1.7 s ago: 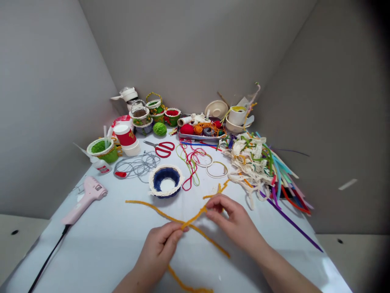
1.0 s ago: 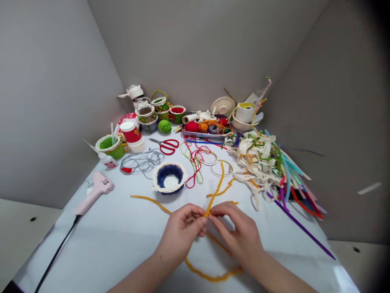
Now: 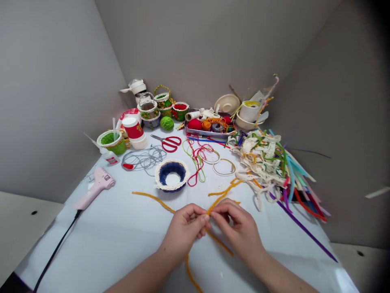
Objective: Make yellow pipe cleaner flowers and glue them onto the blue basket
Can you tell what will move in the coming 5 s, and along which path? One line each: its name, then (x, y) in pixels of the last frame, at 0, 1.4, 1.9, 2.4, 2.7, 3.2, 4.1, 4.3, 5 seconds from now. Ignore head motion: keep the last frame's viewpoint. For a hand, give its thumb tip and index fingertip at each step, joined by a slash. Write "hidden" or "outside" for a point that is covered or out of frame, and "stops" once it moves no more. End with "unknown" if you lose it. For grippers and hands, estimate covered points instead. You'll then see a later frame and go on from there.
long yellow pipe cleaner: (188, 267) (178, 278) (179, 282) (191, 274) (191, 274) (186, 273) (207, 233) (226, 218) (248, 216)
shorter yellow pipe cleaner: (225, 193) (217, 221) (230, 222) (228, 223) (226, 222) (219, 214) (216, 198) stops
left hand: (212, 216)/(206, 220) (204, 222)/(204, 225) (209, 229)/(208, 232) (207, 227)/(204, 233) (206, 229)/(205, 234) (207, 228)/(204, 236) (211, 228)/(213, 238) (213, 231)/(216, 244) (217, 245)/(218, 256)
right hand: (213, 213)/(214, 219) (211, 219)/(210, 224) (213, 222)/(214, 227) (212, 222)/(212, 225) (211, 225)/(209, 226) (223, 220)/(214, 223) (248, 186)/(246, 190) (270, 178)/(270, 180) (297, 176)/(301, 181)

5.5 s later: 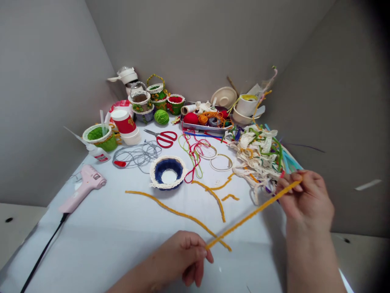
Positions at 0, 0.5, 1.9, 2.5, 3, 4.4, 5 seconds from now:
long yellow pipe cleaner: (254, 212) (261, 212) (227, 231) (249, 186) (252, 196) stops
shorter yellow pipe cleaner: (213, 194) (213, 194) (213, 194) (213, 194) (213, 190) (209, 206) (221, 217)
left hand: (207, 251)/(209, 261) (199, 249)/(201, 262) (187, 257)/(183, 263) (191, 221)/(196, 227) (196, 213)/(198, 214) (184, 240)/(181, 244) (201, 256)/(194, 253)
right hand: (298, 171)/(307, 177) (314, 171)/(327, 178) (239, 273)/(232, 229) (243, 190)/(240, 190) (219, 192)/(220, 197) (233, 200)/(232, 195) (240, 182)/(239, 190)

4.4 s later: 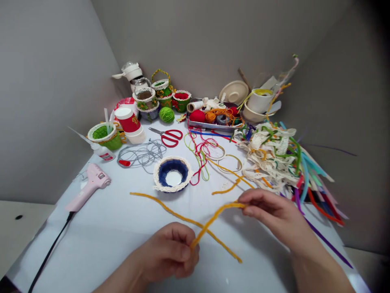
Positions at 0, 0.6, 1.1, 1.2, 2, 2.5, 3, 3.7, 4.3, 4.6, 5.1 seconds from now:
shorter yellow pipe cleaner: (217, 214) (231, 229) (233, 239) (233, 234) (209, 240) (200, 228) (218, 255) (208, 246) (210, 244) (207, 243) (196, 238)
left hand: (189, 254)/(185, 255) (207, 272)/(199, 265) (209, 285)/(199, 275) (207, 275)/(200, 271) (209, 249)/(206, 245) (201, 235)/(197, 231) (203, 234)/(202, 222) (203, 226)/(199, 216) (203, 221)/(199, 220) (203, 222)/(197, 219) (200, 221)/(196, 221)
right hand: (244, 208)/(243, 203) (252, 190)/(251, 198) (259, 187)/(261, 198) (260, 185)/(262, 197) (217, 234)/(213, 238) (207, 230)/(202, 231) (204, 229)/(203, 227) (203, 225)/(201, 225) (203, 224)/(204, 224) (203, 227)/(204, 227) (205, 230)/(200, 230)

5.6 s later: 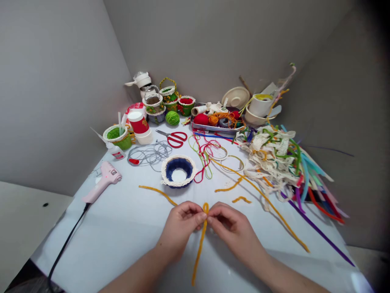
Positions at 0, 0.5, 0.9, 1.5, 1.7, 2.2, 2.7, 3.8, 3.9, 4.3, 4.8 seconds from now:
shorter yellow pipe cleaner: (204, 231) (207, 228) (206, 229) (203, 227) (203, 227) (204, 228) (206, 233) (204, 223) (204, 223) (206, 224) (208, 224)
left hand: (208, 214)/(203, 215) (209, 216)/(203, 219) (210, 220)/(204, 223) (210, 224)/(207, 228) (209, 223)/(204, 229) (212, 224)/(205, 229) (212, 225)/(206, 227) (204, 213)/(203, 219) stops

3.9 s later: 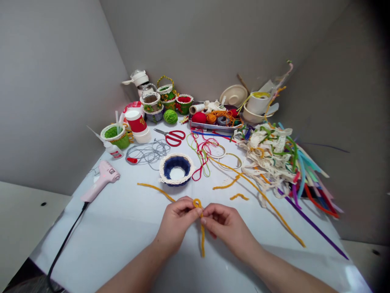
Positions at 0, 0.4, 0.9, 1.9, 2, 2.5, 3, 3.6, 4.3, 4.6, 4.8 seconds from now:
shorter yellow pipe cleaner: (202, 220) (204, 221) (205, 221) (205, 218) (205, 218) (204, 220) (201, 215) (205, 214) (207, 214) (202, 210) (202, 210)
left hand: (202, 210)/(201, 215) (202, 211)/(199, 213) (202, 211)/(199, 214) (200, 206)/(200, 214) (201, 206)/(200, 215) (204, 210)/(203, 220) (203, 207)/(201, 217) (203, 207)/(204, 221) (209, 215)/(205, 214) (207, 211)/(201, 214) (206, 211)/(200, 216)
right hand: (199, 218)/(202, 221) (201, 218)/(204, 221) (202, 221)/(205, 223) (201, 216)/(205, 221) (202, 214)/(205, 220) (201, 213)/(209, 225) (203, 210)/(205, 214) (205, 209)/(205, 211) (211, 217)/(211, 218) (210, 214)/(210, 217) (211, 214)/(210, 219)

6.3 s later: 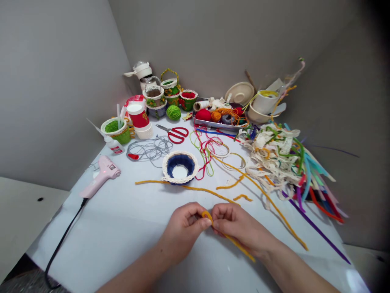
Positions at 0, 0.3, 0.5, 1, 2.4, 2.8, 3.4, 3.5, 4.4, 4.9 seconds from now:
shorter yellow pipe cleaner: (211, 220) (204, 211) (205, 209) (201, 209) (212, 214) (210, 204) (209, 215) (208, 215) (206, 211) (204, 209)
left hand: (212, 220)/(209, 224) (209, 215)/(205, 219) (210, 214)/(207, 217) (202, 209)/(200, 214) (211, 213)/(206, 219) (207, 208)/(203, 213) (209, 216)/(204, 218) (209, 218)/(205, 221) (211, 214)/(208, 215) (208, 211)/(207, 212)
right hand: (212, 226)/(215, 227) (213, 218)/(217, 225) (212, 216)/(215, 223) (212, 214)/(213, 221) (211, 203)/(210, 211) (215, 198)/(208, 202) (208, 212)/(210, 217) (207, 212)/(209, 218) (209, 205)/(210, 210) (211, 204)/(211, 209)

